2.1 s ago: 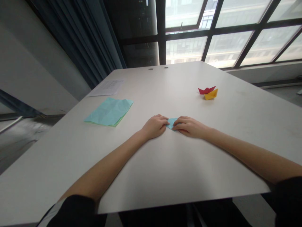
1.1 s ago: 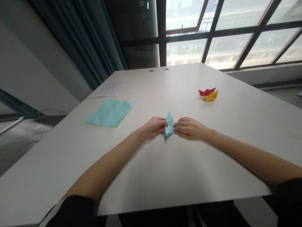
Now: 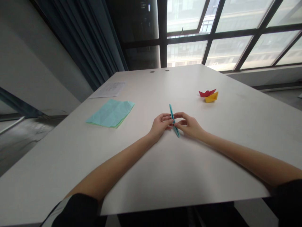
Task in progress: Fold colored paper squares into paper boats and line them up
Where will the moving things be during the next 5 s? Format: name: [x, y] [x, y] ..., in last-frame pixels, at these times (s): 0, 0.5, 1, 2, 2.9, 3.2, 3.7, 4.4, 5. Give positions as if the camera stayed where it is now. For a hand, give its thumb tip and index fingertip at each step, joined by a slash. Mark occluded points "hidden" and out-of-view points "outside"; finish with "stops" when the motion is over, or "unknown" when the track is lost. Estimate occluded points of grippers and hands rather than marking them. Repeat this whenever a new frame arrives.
light blue folded paper boat: [174, 122] [171, 116] [169, 121] [174, 126] [175, 130] stops
left hand: [174, 120]/[171, 117] [177, 121]/[170, 115] [170, 123]/[170, 120] [166, 125]/[170, 122] [174, 130]/[174, 124] [175, 134]/[174, 121] [174, 139]/[173, 123] [169, 128]/[171, 127] [168, 127]/[174, 127]
right hand: [176, 125]/[174, 117] [177, 125]/[172, 118] [176, 126]/[171, 121] [180, 124]/[174, 121] [179, 130]/[175, 128] [179, 133]/[175, 128] [180, 135]/[176, 129] [181, 128]/[178, 128] [179, 124]/[177, 124]

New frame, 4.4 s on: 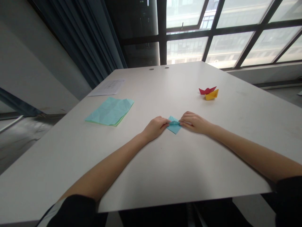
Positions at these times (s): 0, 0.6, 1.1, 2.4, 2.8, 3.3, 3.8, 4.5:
left hand: [169, 125]/[171, 124] [168, 124]/[175, 124] [165, 126]/[169, 129] [169, 119]/[168, 118] [166, 123]/[169, 123] [169, 127]/[171, 125] [171, 128]/[174, 129] [173, 129]/[170, 130]
right hand: [181, 125]/[178, 125] [180, 121]/[177, 121] [181, 122]/[177, 121] [182, 119]/[180, 116] [182, 122]/[179, 121] [182, 127]/[178, 125] [183, 127]/[179, 127] [183, 129]/[180, 128]

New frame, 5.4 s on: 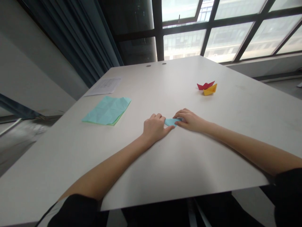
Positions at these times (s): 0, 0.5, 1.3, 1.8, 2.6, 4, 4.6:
light blue folded paper boat: [172, 122] [170, 114] [172, 117] [171, 121] [170, 120] [172, 122] [173, 122]
left hand: [174, 127]/[166, 120] [173, 119]/[170, 119] [165, 118]/[170, 114] [167, 124]/[171, 124] [170, 124]/[167, 116] [168, 118]/[168, 118] [169, 118]/[170, 118]
right hand: [176, 123]/[174, 120] [174, 120]/[175, 118] [176, 116]/[174, 113] [178, 122]/[173, 123] [174, 122]/[171, 116] [176, 117]/[175, 117] [175, 118]/[174, 118]

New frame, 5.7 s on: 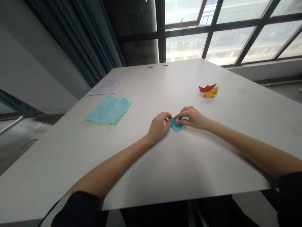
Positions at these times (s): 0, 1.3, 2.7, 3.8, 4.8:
light blue folded paper boat: [177, 125] [177, 116] [176, 118] [177, 118] [174, 111]
left hand: [170, 121]/[172, 119] [170, 117]/[169, 107] [179, 122]/[176, 117] [175, 117]/[173, 121] [172, 113]/[170, 116]
right hand: [177, 123]/[174, 120] [179, 112]/[180, 112] [178, 111]/[178, 114] [180, 109]/[179, 112] [178, 113]/[178, 113]

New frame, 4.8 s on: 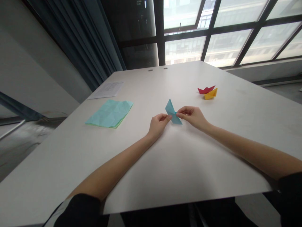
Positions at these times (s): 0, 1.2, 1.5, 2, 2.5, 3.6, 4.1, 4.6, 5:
light blue folded paper boat: [173, 113] [177, 123] [178, 124] [187, 112] [216, 101] [218, 99] stops
light blue paper sheet: [110, 113] [110, 113] [110, 113] [110, 113] [110, 113] [110, 113] [105, 112] [102, 110] [142, 113]
left hand: [171, 116]/[169, 118] [177, 128]/[175, 120] [176, 128]/[175, 120] [180, 130]/[170, 113] unknown
right hand: [177, 115]/[178, 115] [180, 127]/[175, 119] [181, 121]/[176, 119] [191, 108]/[187, 109] [220, 97]/[217, 98] [182, 123]/[176, 111] [179, 128]/[173, 117] [179, 128]/[173, 117] [183, 120]/[177, 111]

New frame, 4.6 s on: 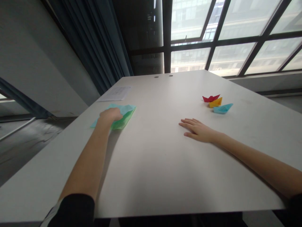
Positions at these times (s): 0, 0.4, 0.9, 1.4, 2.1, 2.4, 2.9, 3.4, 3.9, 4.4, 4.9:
light blue paper sheet: [114, 113] [152, 118] [172, 126] [179, 124] [179, 122] [180, 122] [181, 129] [181, 130] [184, 133] [188, 136] [183, 123]
left hand: [123, 117]/[119, 116] [163, 123]/[160, 123] [188, 139]/[187, 137] [163, 123]/[161, 118] [161, 121]/[162, 117] [160, 122]/[161, 121] [163, 122]/[164, 123] [177, 134]/[176, 123] [175, 140]/[172, 123] [173, 136]/[170, 116] [176, 126]/[174, 121]
right hand: [185, 135]/[179, 124] [189, 127]/[183, 118] [187, 127]/[184, 127] [193, 123]/[192, 121] [193, 123]/[194, 115] [195, 121]/[194, 118] [198, 119]/[192, 121] [186, 133]/[179, 123] [186, 131]/[183, 125] [185, 131]/[185, 126] [187, 119]/[186, 118]

